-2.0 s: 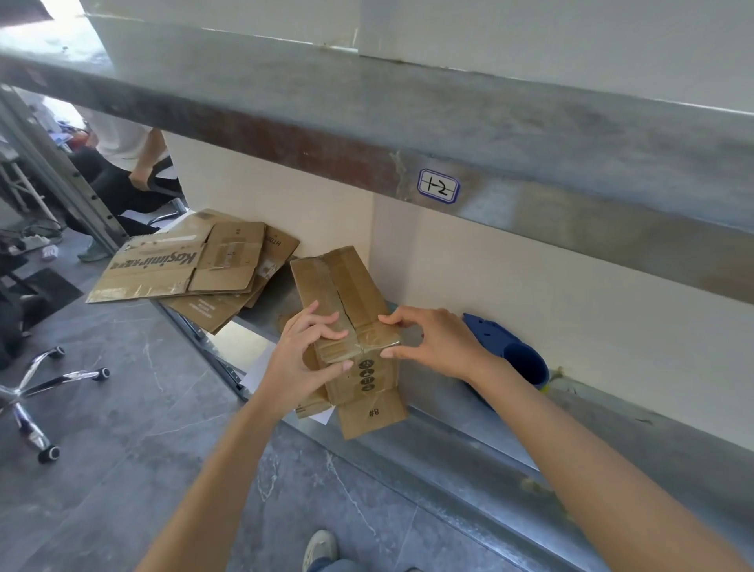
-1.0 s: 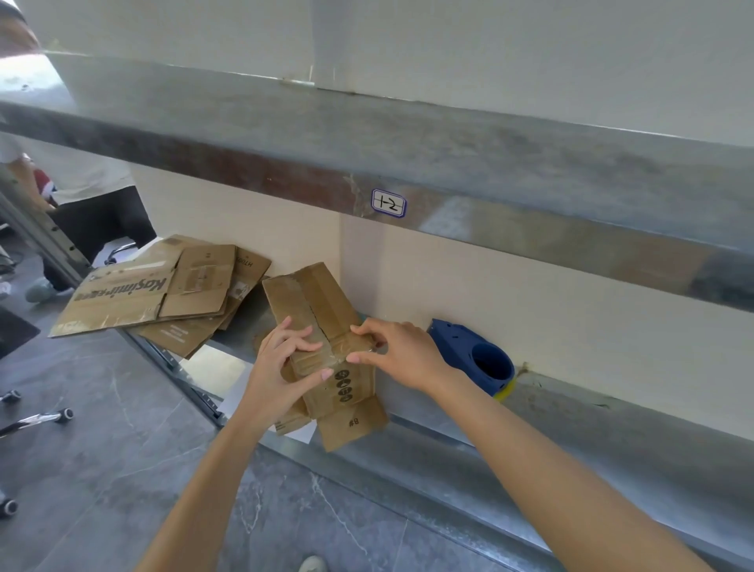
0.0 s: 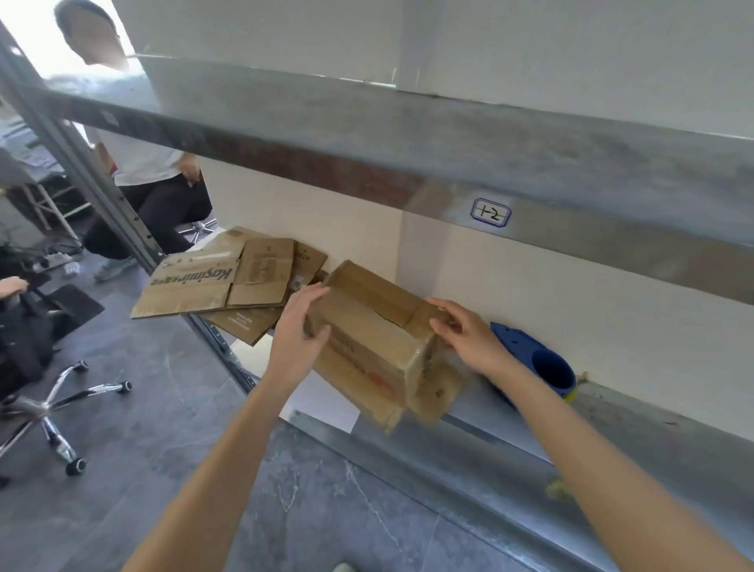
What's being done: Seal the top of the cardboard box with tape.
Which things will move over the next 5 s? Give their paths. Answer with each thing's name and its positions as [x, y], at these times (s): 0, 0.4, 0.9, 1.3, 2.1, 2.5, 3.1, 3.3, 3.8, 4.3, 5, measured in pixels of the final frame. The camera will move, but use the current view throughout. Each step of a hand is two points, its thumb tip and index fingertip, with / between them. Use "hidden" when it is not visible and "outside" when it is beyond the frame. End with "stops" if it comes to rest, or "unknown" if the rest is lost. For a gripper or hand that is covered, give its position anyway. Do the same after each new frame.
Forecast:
small brown cardboard box: [377, 340] [376, 336] [367, 334] [367, 335] [367, 328] [359, 334] [348, 342] [336, 338] [351, 335] [407, 353] [407, 355]
left hand: [330, 327]/[330, 287] [327, 327]/[324, 287] [316, 329]/[325, 295] [318, 305]/[329, 281] [315, 324]/[324, 280] [306, 359]/[320, 285] [301, 352]/[309, 314] [296, 355]/[300, 318] [344, 368]/[325, 336] [413, 376]/[385, 351] [407, 385]/[382, 353]
right hand: [429, 317]/[423, 298] [447, 306]/[452, 294] [397, 353]/[425, 313] [417, 331]/[439, 307] [427, 338]/[442, 320] [425, 353]/[432, 332] [407, 333]/[436, 321] [379, 330]/[412, 307] [366, 323]/[377, 297] [441, 364]/[434, 330] [443, 352]/[436, 316]

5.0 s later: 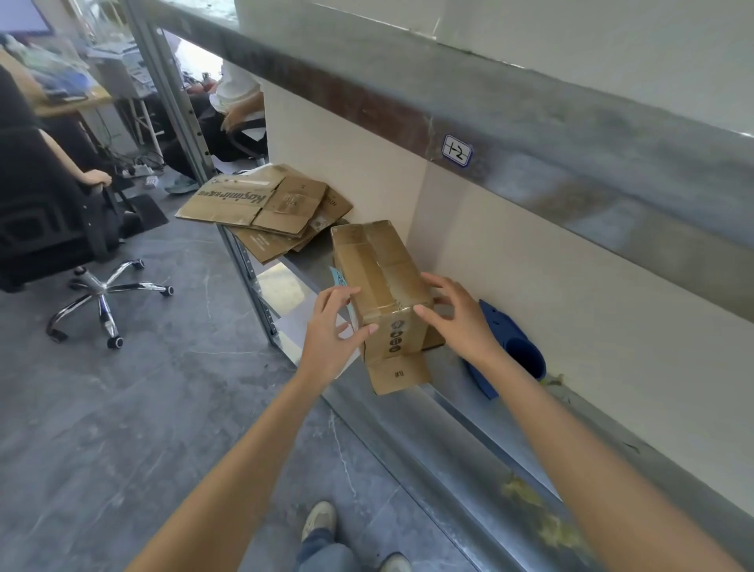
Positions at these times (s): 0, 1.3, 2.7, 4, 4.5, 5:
small brown cardboard box: [383, 298] [391, 276] [395, 284] stops
blue tape dispenser: [510, 348] [510, 348] [497, 347] [521, 334] [478, 354] [456, 363]
left hand: [375, 324]/[361, 291] [375, 303]/[361, 267] [386, 342]/[369, 291] [391, 313]/[391, 286] [418, 316]/[451, 302] [388, 330]/[415, 311]
right hand: [416, 304]/[421, 273] [406, 307]/[423, 278] [483, 355]/[500, 308] [512, 352]/[522, 294] [473, 387]/[472, 325] [455, 380]/[446, 313]

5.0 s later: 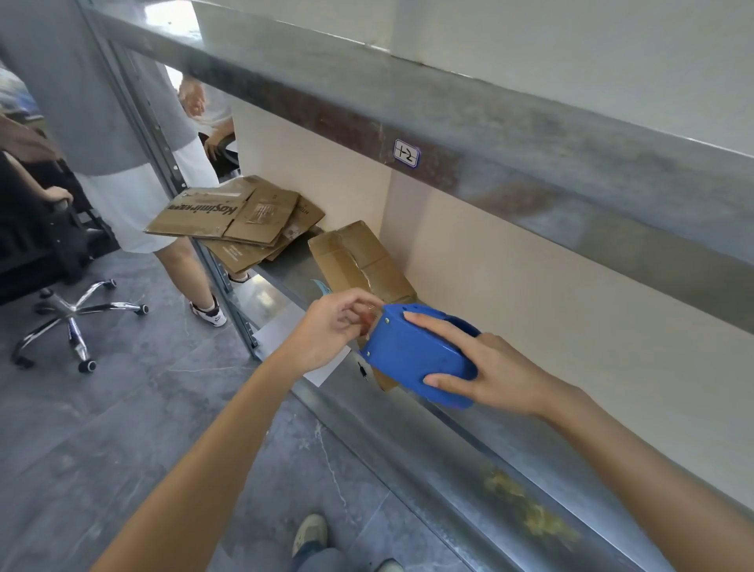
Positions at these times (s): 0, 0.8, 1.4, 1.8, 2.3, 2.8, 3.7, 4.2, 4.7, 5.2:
small brown cardboard box: [362, 278] [362, 278] [362, 278] [362, 278] [364, 261] [357, 256] [357, 261] [361, 264] [365, 264] [341, 272]
blue tape dispenser: [422, 355] [433, 335] [427, 320] [435, 304] [428, 296] [424, 301] [422, 303] [422, 300] [429, 300] [377, 291]
left hand: [360, 329]/[384, 309] [337, 329]/[346, 306] [354, 322]/[358, 300] [368, 314]/[367, 293] [372, 304]/[367, 294] [374, 301]/[377, 283] [377, 310]/[377, 290] [369, 309]/[376, 290] [397, 324]/[392, 292] [342, 327]/[348, 298]
right hand: [423, 371]/[410, 308] [435, 349]/[404, 309] [432, 341]/[404, 301] [440, 331]/[417, 290] [441, 328]/[422, 282] [440, 333]/[421, 286] [439, 332]/[421, 285] [440, 331]/[421, 285] [436, 331]/[423, 283] [391, 332]/[364, 283]

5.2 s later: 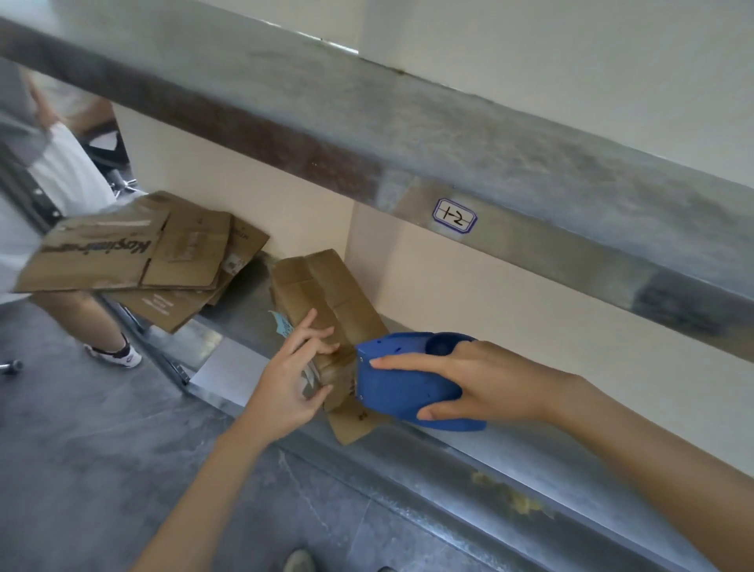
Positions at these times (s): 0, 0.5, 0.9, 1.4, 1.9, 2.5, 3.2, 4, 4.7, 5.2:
blue tape dispenser: [418, 379] [409, 369] [475, 333] [461, 337] [430, 338] [436, 356] [438, 357] [449, 354] stops
left hand: [334, 385]/[337, 353] [342, 385]/[328, 358] [341, 383]/[326, 357] [341, 383]/[326, 357] [342, 381]/[327, 354] [344, 381]/[329, 353] [343, 382]/[327, 354] [343, 380]/[328, 351] [347, 370]/[329, 349] [333, 355]/[327, 354]
right hand: [416, 402]/[377, 353] [417, 389]/[376, 347] [476, 352]/[441, 310] [455, 351]/[429, 304] [412, 351]/[393, 302] [421, 367]/[433, 316] [427, 360]/[427, 325] [389, 354]/[378, 312] [364, 357]/[359, 326] [354, 351]/[360, 331]

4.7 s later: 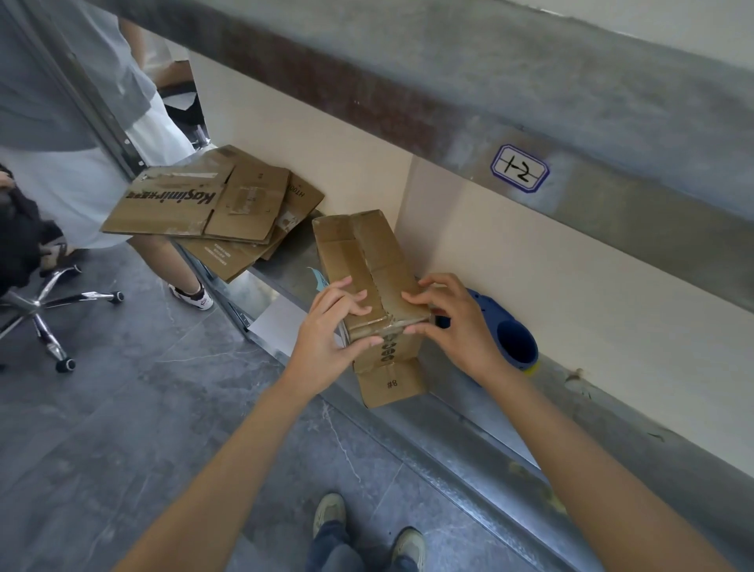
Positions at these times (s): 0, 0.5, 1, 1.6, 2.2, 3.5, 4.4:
left hand: [384, 339]/[368, 315] [371, 322]/[366, 320] [366, 319]/[368, 315] [356, 319]/[369, 312] [366, 319]/[368, 313] [376, 341]/[367, 312] [371, 320]/[367, 314]
right hand: [404, 328]/[402, 296] [394, 321]/[403, 301] [401, 309]/[403, 300] [414, 324]/[405, 290] [411, 305]/[403, 291] [413, 327]/[399, 285] [389, 312]/[401, 292]

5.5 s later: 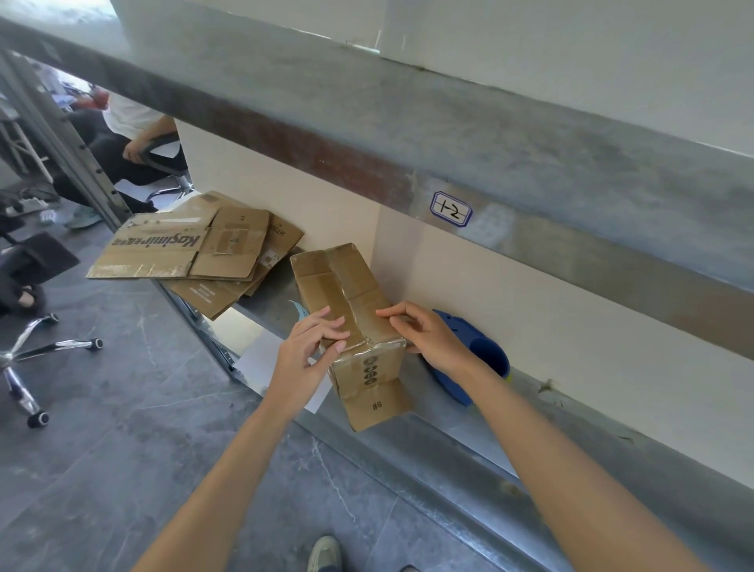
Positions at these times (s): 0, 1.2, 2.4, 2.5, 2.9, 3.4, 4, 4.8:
small brown cardboard box: [349, 327] [347, 331] [330, 314] [329, 313] [331, 315] [334, 314] [331, 310] [331, 301]
left hand: [341, 342]/[347, 336] [347, 343]/[345, 325] [306, 308]/[302, 267] [306, 311]/[302, 268] [306, 315]/[305, 267] [306, 315]/[311, 269] [296, 315]/[294, 249] [274, 323]/[278, 282]
right hand: [392, 317]/[376, 315] [362, 354]/[363, 305] [360, 362]/[391, 320] [348, 354]/[393, 315] [349, 348]/[398, 309] [358, 346]/[397, 305] [353, 347]/[404, 306] [346, 368]/[387, 340]

